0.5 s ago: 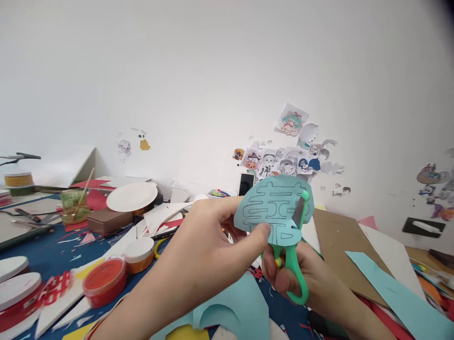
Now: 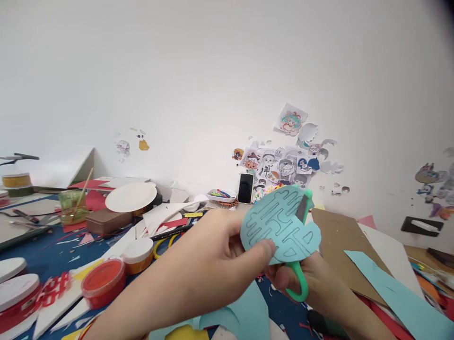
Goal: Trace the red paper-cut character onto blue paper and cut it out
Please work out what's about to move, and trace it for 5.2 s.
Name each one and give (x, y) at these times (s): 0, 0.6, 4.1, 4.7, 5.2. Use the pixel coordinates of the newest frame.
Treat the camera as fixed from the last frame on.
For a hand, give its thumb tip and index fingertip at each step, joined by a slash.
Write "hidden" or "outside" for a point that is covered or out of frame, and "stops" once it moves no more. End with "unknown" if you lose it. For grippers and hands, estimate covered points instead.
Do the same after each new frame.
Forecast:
round blue paper with traced character: (279, 225) (297, 246) (284, 247) (269, 240) (264, 233)
green scissors: (297, 246) (299, 237) hidden (294, 237) (290, 239)
left hand: (270, 245)/(277, 281) (273, 236)/(272, 274) (271, 222)/(258, 252) (265, 214)/(256, 236) (258, 210)/(252, 232)
right hand: (276, 281)/(274, 280) (257, 268)/(253, 276) unknown

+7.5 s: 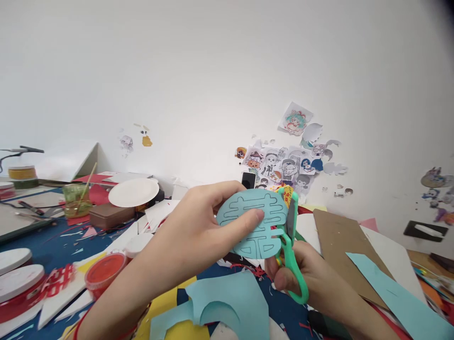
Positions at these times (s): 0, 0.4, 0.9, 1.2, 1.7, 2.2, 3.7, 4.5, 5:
round blue paper with traced character: (254, 222) (256, 223) (253, 207) (252, 200) (254, 195) (255, 196) (263, 206) (265, 209) (270, 218)
green scissors: (289, 246) (290, 244) (287, 244) (286, 244) (281, 250) (277, 255) (280, 257) (283, 257) (292, 251)
left hand: (258, 212)/(243, 228) (264, 217)/(250, 228) (258, 211)/(243, 229) (259, 205)/(243, 224) (258, 199)/(240, 219) (254, 202)/(243, 215) (264, 211)/(254, 231) (267, 215)/(258, 234) (264, 227)/(255, 252)
right hand: (264, 279)/(279, 279) (277, 273)/(281, 280) (259, 273)/(280, 279) (258, 273)/(281, 280) (258, 284)/(279, 288) (253, 296)/(278, 292) (258, 304)/(277, 295) (255, 303)/(281, 293) (272, 286)/(278, 290)

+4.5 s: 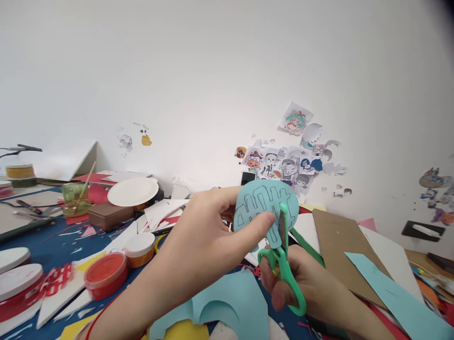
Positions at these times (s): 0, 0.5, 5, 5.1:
round blue paper with traced character: (265, 209) (270, 218) (285, 253) (287, 253)
green scissors: (282, 257) (292, 251) (293, 236) (294, 236)
left hand: (267, 215)/(258, 234) (264, 227)/(256, 252) (268, 215)/(268, 237) (273, 219)/(269, 237)
right hand: (255, 303)/(281, 292) (272, 286)/(278, 289) (265, 248)/(252, 236) (263, 247)/(250, 236)

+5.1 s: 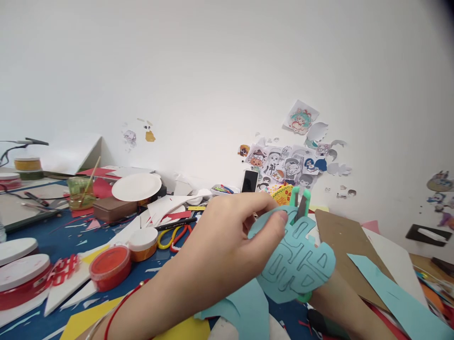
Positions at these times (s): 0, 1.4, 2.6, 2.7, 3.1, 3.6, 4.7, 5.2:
round blue paper with traced character: (294, 253) (261, 208) (265, 216) (266, 217) (266, 217) (265, 216) (265, 203) (264, 203)
green scissors: (299, 236) (292, 247) (295, 249) (295, 248) (294, 248) (294, 249) (284, 254) (282, 252)
left hand: (279, 218)/(275, 236) (264, 207)/(259, 224) (268, 218)/(263, 231) (268, 220)/(264, 233) (268, 221)/(260, 234) (267, 219)/(259, 232) (267, 214)/(253, 233) (266, 214)/(255, 234)
right hand: (267, 246)/(254, 234) (263, 276)/(282, 281) (282, 277)/(272, 270) (280, 276)/(274, 273) (281, 282)/(273, 276) (282, 280)/(277, 277) (261, 293)/(283, 289) (258, 289)/(284, 290)

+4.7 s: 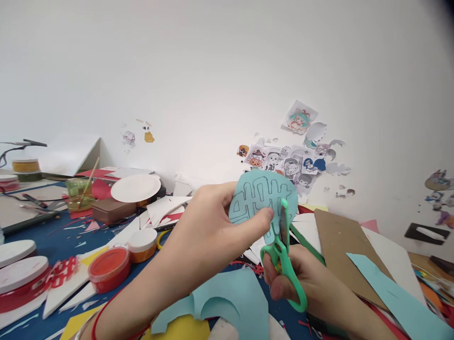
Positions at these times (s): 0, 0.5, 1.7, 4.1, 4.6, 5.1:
round blue paper with traced character: (263, 202) (262, 202) (271, 231) (325, 258) (334, 260) (322, 258)
green scissors: (282, 253) (281, 251) (294, 252) (299, 235) (301, 230) (302, 226)
left hand: (265, 213)/(251, 232) (264, 214)/(253, 233) (268, 228)/(261, 247) (272, 233)/(269, 263) (284, 232)/(284, 260) (274, 225)/(273, 244)
right hand: (259, 292)/(282, 288) (257, 288)/(283, 289) (275, 282)/(278, 284) (261, 273)/(264, 285) unknown

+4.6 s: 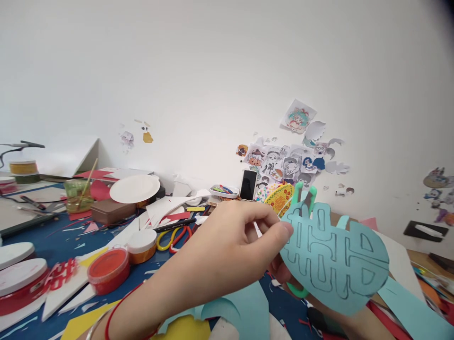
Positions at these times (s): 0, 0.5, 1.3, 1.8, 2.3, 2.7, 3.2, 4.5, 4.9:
round blue paper with traced character: (333, 259) (322, 257) (263, 233) (272, 213) (269, 258) (251, 276) (250, 286) (253, 289) (254, 292)
green scissors: (300, 230) (302, 225) (290, 243) (303, 239) (287, 275) (274, 305) (271, 315) (276, 315) (277, 316)
left hand: (283, 231)/(284, 259) (273, 225)/(273, 243) (264, 196)/(265, 204) (279, 208)/(271, 221) (292, 284)/(287, 292) (257, 270)/(251, 296) (256, 284)/(245, 309) (257, 289)/(250, 312) (258, 293)/(254, 317)

